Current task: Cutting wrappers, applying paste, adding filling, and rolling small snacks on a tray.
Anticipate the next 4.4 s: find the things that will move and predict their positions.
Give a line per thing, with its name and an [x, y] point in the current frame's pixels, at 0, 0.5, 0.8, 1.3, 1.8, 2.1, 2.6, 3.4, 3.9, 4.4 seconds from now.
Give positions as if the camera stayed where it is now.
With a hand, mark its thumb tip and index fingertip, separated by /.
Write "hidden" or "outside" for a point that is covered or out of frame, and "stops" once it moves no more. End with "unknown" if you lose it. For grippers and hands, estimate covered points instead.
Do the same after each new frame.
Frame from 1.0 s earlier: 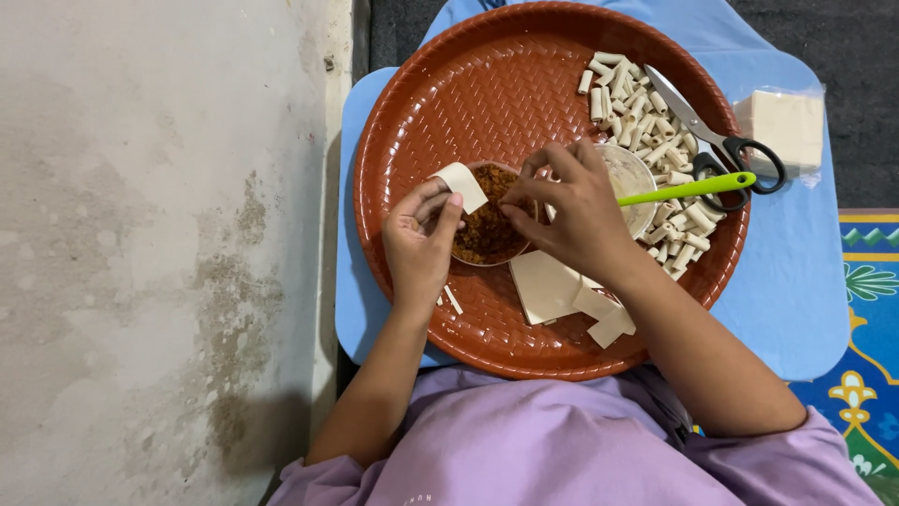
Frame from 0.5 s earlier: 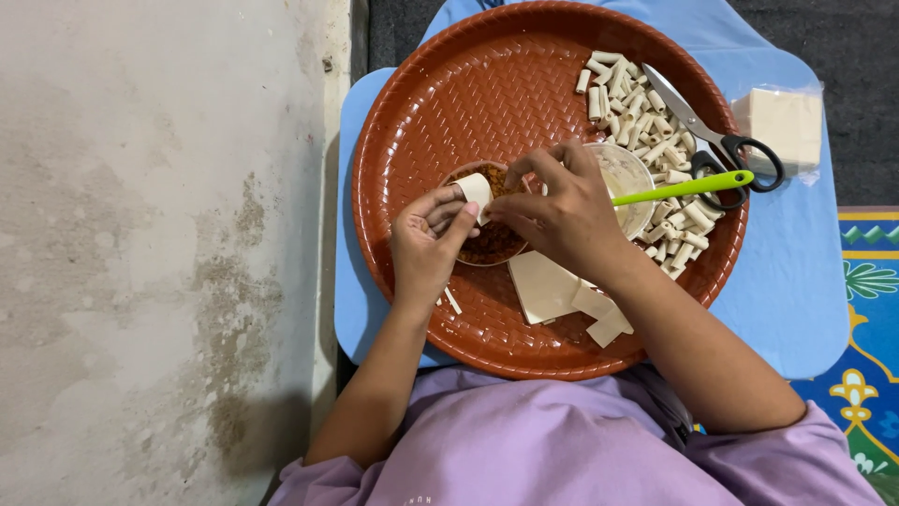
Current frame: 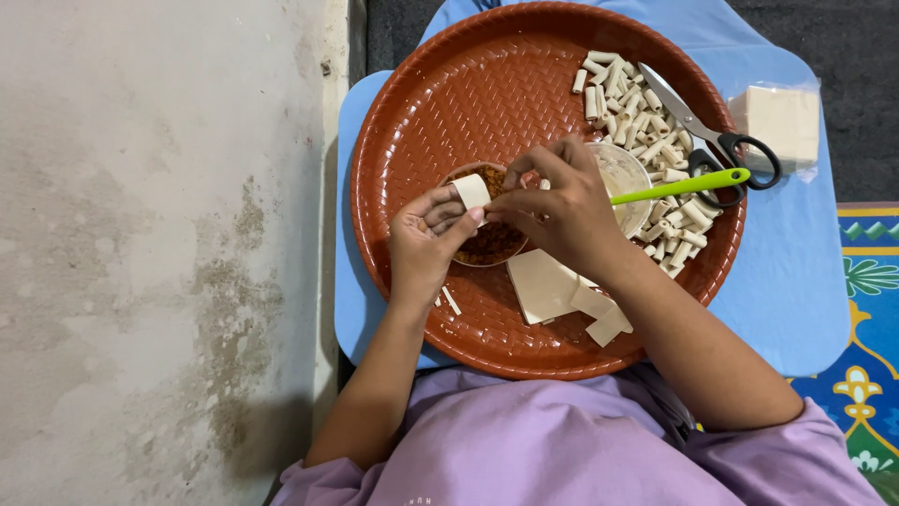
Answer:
left hand: [476, 213]/[462, 191] [458, 206]/[442, 188] [460, 205]/[443, 186] [463, 207]/[447, 189] [475, 213]/[458, 192] stops

